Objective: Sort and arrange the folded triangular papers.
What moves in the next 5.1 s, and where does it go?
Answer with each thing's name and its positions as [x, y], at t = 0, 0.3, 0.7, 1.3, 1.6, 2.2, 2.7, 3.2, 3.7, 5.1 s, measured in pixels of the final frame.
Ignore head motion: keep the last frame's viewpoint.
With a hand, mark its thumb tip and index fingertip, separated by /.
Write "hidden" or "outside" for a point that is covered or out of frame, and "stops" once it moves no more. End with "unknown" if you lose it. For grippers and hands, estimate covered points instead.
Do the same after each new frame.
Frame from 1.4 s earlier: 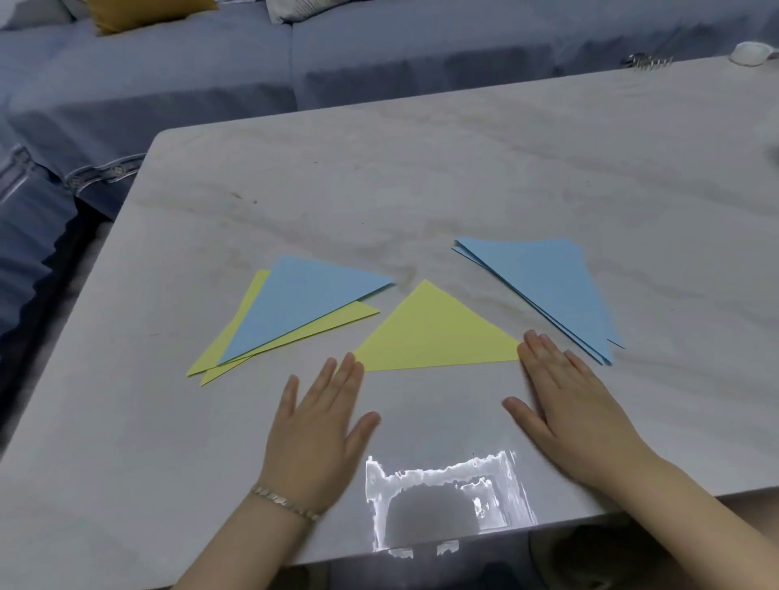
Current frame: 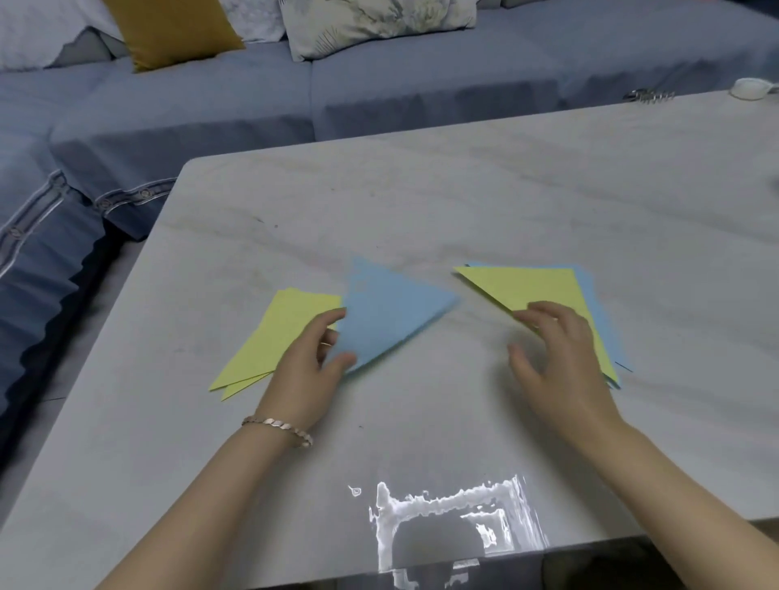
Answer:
yellow folded paper triangle: [548, 298] [482, 285] stops
blue folded paper triangle: [385, 309] [448, 357] [445, 358] [447, 361] [440, 362] [443, 363] [445, 359] [557, 305] [537, 332] [537, 332]
yellow folded paper triangle: [280, 331] [280, 331] [280, 331] [280, 331] [280, 331] [280, 331] [299, 326] [309, 328] [441, 379] [449, 376]
left hand: [352, 352]/[357, 311] [390, 382]/[399, 335] [418, 416]/[404, 401] [456, 423]/[434, 385] [538, 427]/[520, 386] [373, 433]/[361, 401] [312, 349]/[271, 319] [315, 354]/[270, 316] [397, 359]/[407, 361] [425, 402]/[419, 345]
right hand: [513, 348]/[509, 316] [448, 410]/[446, 388] [423, 414]/[426, 388] [511, 413]/[529, 370] [518, 404]/[532, 373] [509, 382]/[517, 366] [455, 383]/[484, 353] [569, 318]/[617, 280] [454, 352]/[465, 299] [486, 435]/[503, 377]

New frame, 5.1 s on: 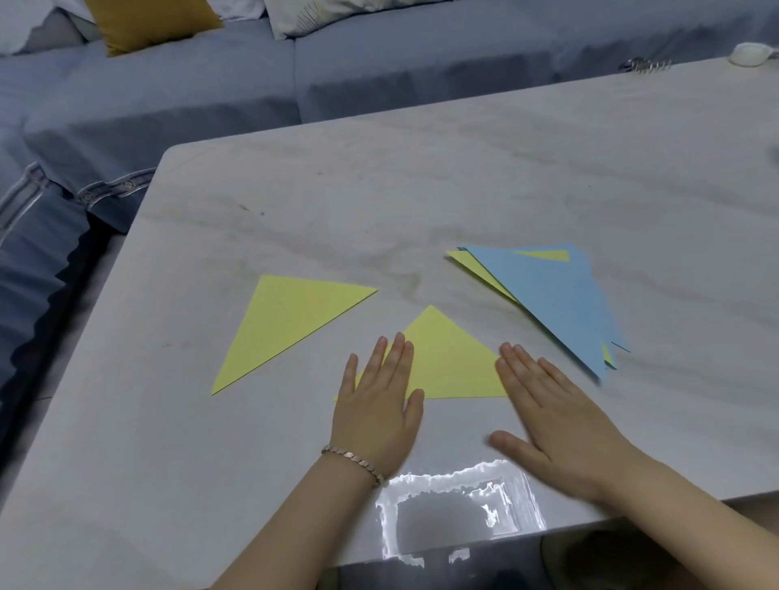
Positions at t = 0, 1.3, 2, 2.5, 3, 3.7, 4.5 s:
yellow folded paper triangle: [441, 362] [433, 363] [559, 285] [557, 294] stops
yellow folded paper triangle: [285, 316] [285, 316] [313, 311] [424, 341] [421, 347] stops
left hand: [417, 390]/[411, 331] [288, 352]/[273, 329] [279, 331]/[267, 300] [387, 359]/[387, 316] [414, 395]/[405, 360] [459, 405]/[450, 392] [335, 406]/[332, 386]
right hand: [481, 421]/[498, 361] [451, 382]/[483, 331] [564, 296]/[624, 265] [420, 390]/[412, 341] [428, 423]/[441, 368] [504, 409]/[528, 364] [440, 369]/[468, 330]

